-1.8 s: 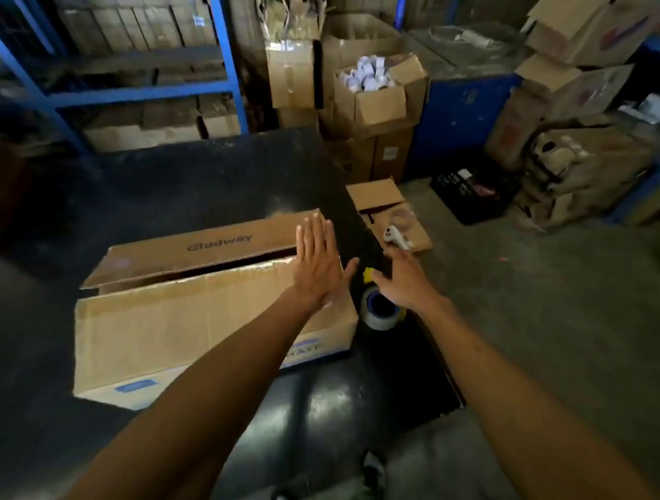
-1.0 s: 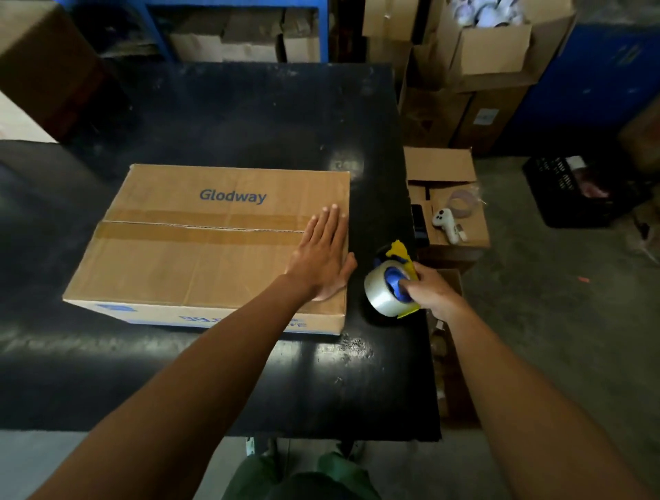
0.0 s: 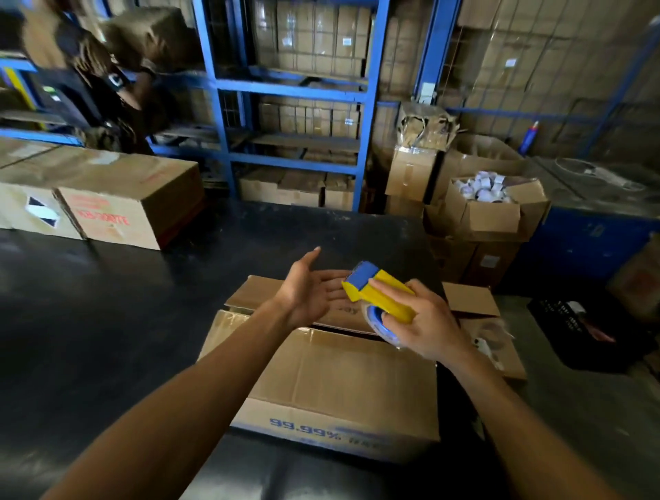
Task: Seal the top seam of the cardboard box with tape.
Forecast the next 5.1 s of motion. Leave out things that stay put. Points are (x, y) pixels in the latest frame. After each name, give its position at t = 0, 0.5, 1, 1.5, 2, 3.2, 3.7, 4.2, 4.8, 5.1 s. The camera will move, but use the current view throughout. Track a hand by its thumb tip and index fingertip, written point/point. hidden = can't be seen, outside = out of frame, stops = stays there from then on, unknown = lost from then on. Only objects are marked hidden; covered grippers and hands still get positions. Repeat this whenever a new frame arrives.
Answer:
yellow and blue tape dispenser: (382, 301) (277, 285) (285, 310) (282, 316) (282, 316) (291, 320) (319, 327) (327, 330) (361, 336) (364, 338)
left hand: (322, 252)/(348, 279) (253, 273)/(261, 273) (213, 298)/(220, 293) (220, 320)/(221, 319) (221, 314)/(219, 322) (253, 340)/(247, 306) (307, 360)/(288, 317) (312, 362)/(295, 317) (355, 371)/(331, 323) (355, 373)/(332, 323)
right hand: (385, 312)/(377, 276) (289, 296)/(275, 264) (287, 320)/(273, 298) (282, 324)/(271, 304) (282, 324)/(271, 303) (288, 325)/(274, 312) (316, 330)/(302, 318) (327, 334)/(306, 321) (357, 342)/(337, 331) (359, 343)/(339, 331)

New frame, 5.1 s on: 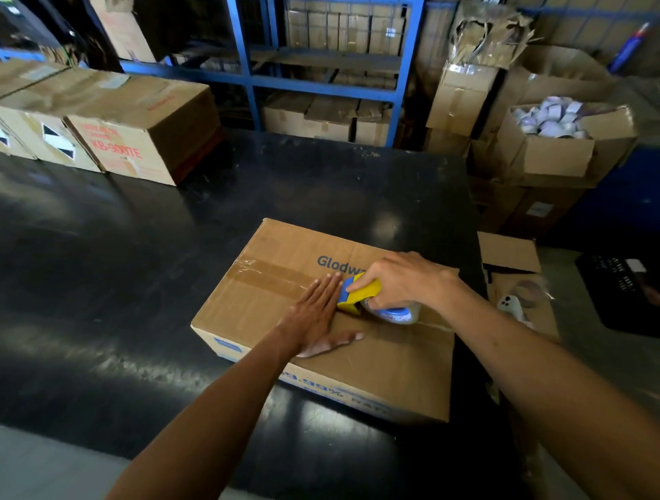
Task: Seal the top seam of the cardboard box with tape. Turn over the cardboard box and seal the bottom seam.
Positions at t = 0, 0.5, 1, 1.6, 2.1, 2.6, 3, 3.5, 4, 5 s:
brown Glodway cardboard box: (330, 318) (330, 318) (330, 318) (330, 318) (330, 318) (330, 318) (330, 318) (353, 309) (361, 323) (366, 323)
yellow and blue tape dispenser: (372, 298) (440, 319) (445, 320) (511, 355) (519, 355) (493, 371) (516, 363) (485, 310) (437, 370) (366, 422)
left hand: (360, 333)/(341, 276) (371, 337)/(348, 279) (431, 362)/(401, 293) (431, 366)/(406, 297) (463, 378)/(453, 318) (468, 377)/(456, 319) (465, 336)/(420, 293) (391, 401)/(406, 334) (372, 427)/(395, 373) (306, 362)/(323, 365)
right hand: (367, 303)/(346, 287) (429, 324)/(408, 305) (439, 325)/(415, 307) (511, 365)/(480, 335) (519, 366)/(493, 335) (492, 386)/(467, 366) (509, 372)/(494, 344) (495, 306)/(494, 267) (437, 364)/(441, 319) (373, 453)/(355, 404)

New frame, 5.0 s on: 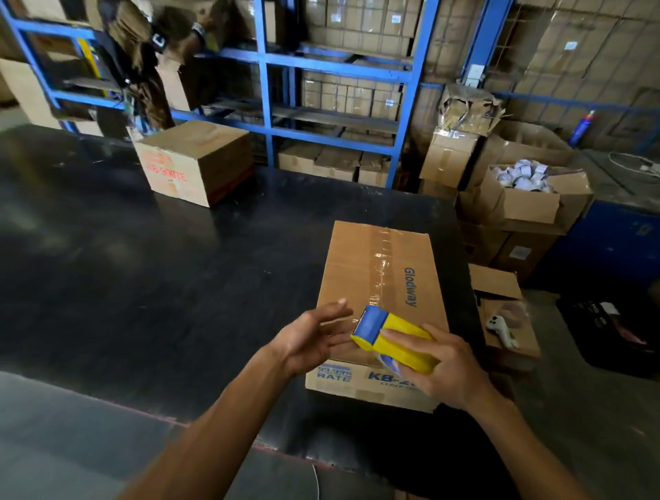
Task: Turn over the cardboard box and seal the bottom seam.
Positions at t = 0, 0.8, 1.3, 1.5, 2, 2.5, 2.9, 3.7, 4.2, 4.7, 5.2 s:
yellow and blue tape dispenser: (394, 340) (412, 372) (406, 372) (404, 370) (404, 370) (401, 371) (401, 370) (441, 373) (440, 371) (489, 381) (485, 382)
left hand: (349, 305)/(356, 317) (312, 348)/(303, 334) (312, 349)/(304, 339) (313, 352)/(304, 341) (311, 358)/(297, 336) (353, 372)/(368, 338) (347, 369)/(359, 338) (359, 371)/(367, 335) (394, 369)/(400, 340) (394, 368)/(399, 339) (431, 375)/(436, 346)
right hand: (398, 364)/(386, 326) (418, 401)/(394, 359) (407, 389)/(387, 360) (407, 387)/(385, 359) (406, 387)/(386, 360) (402, 389)/(383, 359) (400, 388)/(379, 357) (448, 393)/(420, 365) (443, 387)/(419, 361) (497, 403)/(464, 370) (490, 399)/(462, 370)

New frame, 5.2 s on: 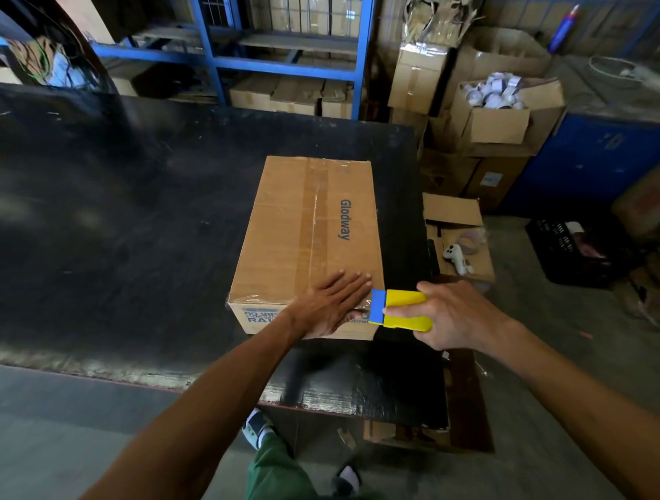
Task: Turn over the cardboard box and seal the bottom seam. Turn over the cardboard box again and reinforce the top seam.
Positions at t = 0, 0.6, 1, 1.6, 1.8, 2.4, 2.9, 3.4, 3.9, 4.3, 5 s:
brown Glodway cardboard box: (311, 242) (311, 242) (311, 242) (309, 243) (308, 244) (287, 245) (278, 246) (267, 245) (262, 239) (260, 237) (290, 241)
yellow and blue tape dispenser: (402, 310) (447, 312) (406, 315) (427, 307) (426, 298) (395, 260) (350, 254) (340, 247) (368, 242) (369, 236) (349, 252)
left hand: (358, 309)/(365, 280) (358, 309)/(364, 281) (360, 309)/(365, 282) (391, 272)/(362, 248) (385, 278)/(362, 250) (333, 289)/(291, 254) (290, 298)/(265, 245) (294, 303)/(288, 233) (274, 291)/(288, 242) (377, 284)/(328, 248) (326, 313)/(308, 253)
right hand: (407, 327)/(380, 302) (465, 347)/(434, 311) (425, 356)/(405, 325) (434, 343)/(419, 310) (425, 328)/(415, 295) (385, 261)/(388, 231) (342, 251)/(347, 222) (330, 242)/(339, 214) (359, 238)/(369, 208) (362, 231)/(372, 201) (338, 246)/(348, 218)

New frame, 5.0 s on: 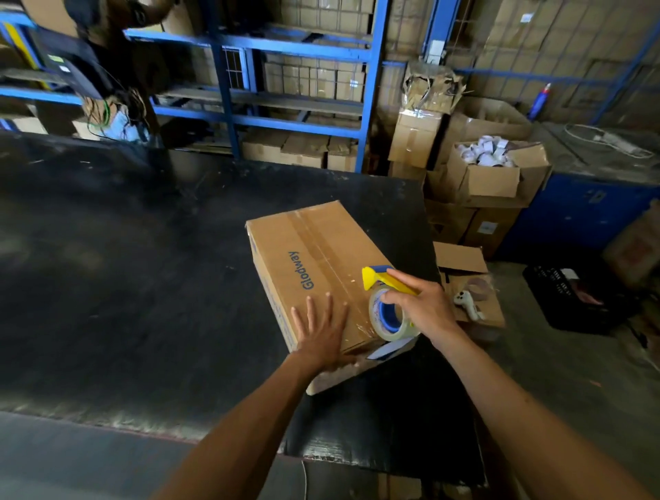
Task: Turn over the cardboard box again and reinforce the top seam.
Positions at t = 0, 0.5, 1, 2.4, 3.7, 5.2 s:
yellow and blue tape dispenser: (390, 302) (389, 308) (391, 312) (362, 318) (331, 340) (339, 343)
left hand: (362, 360)/(342, 301) (324, 357)/(325, 306) (342, 351)/(331, 299) (323, 295)/(329, 296) (273, 339)/(273, 331) (270, 343)/(263, 331)
right hand: (381, 296)/(387, 270) (380, 301)/(386, 277) (382, 306)/(388, 283) (362, 343)/(354, 305) (337, 363)/(319, 335) (340, 364)/(327, 346)

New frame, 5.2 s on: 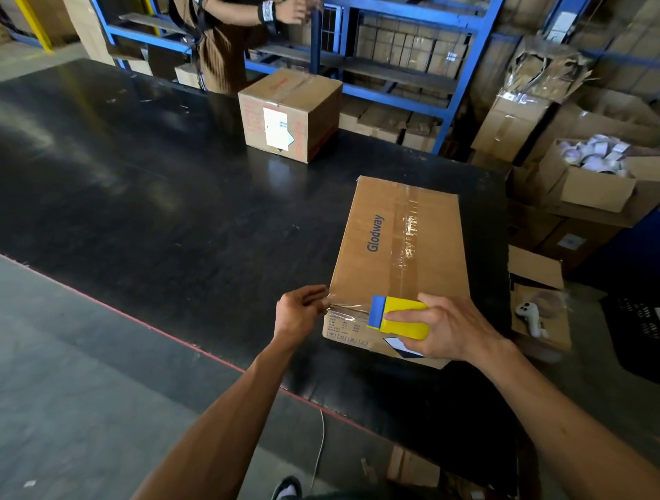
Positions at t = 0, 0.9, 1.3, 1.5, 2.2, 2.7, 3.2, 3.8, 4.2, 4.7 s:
yellow and blue tape dispenser: (399, 319) (395, 313) (391, 312) (390, 312) (441, 327) (444, 325) (447, 325) (503, 341) (502, 342) (514, 345)
left hand: (327, 303)/(322, 291) (352, 311)/(359, 282) (356, 308)/(370, 283) (358, 313)/(371, 283) (360, 314)/(374, 283) (400, 322)/(411, 297) (400, 325)/(413, 296) (434, 336)/(445, 302) (444, 334)/(454, 308) (445, 333)/(455, 308)
right hand: (398, 338)/(386, 318) (390, 331)/(380, 312) (387, 329)/(377, 306) (386, 328)/(375, 305) (445, 353)/(428, 327) (442, 343)/(426, 319) (448, 343)/(430, 316) (506, 361)/(484, 331) (510, 373)/(489, 342) (523, 383)/(505, 347)

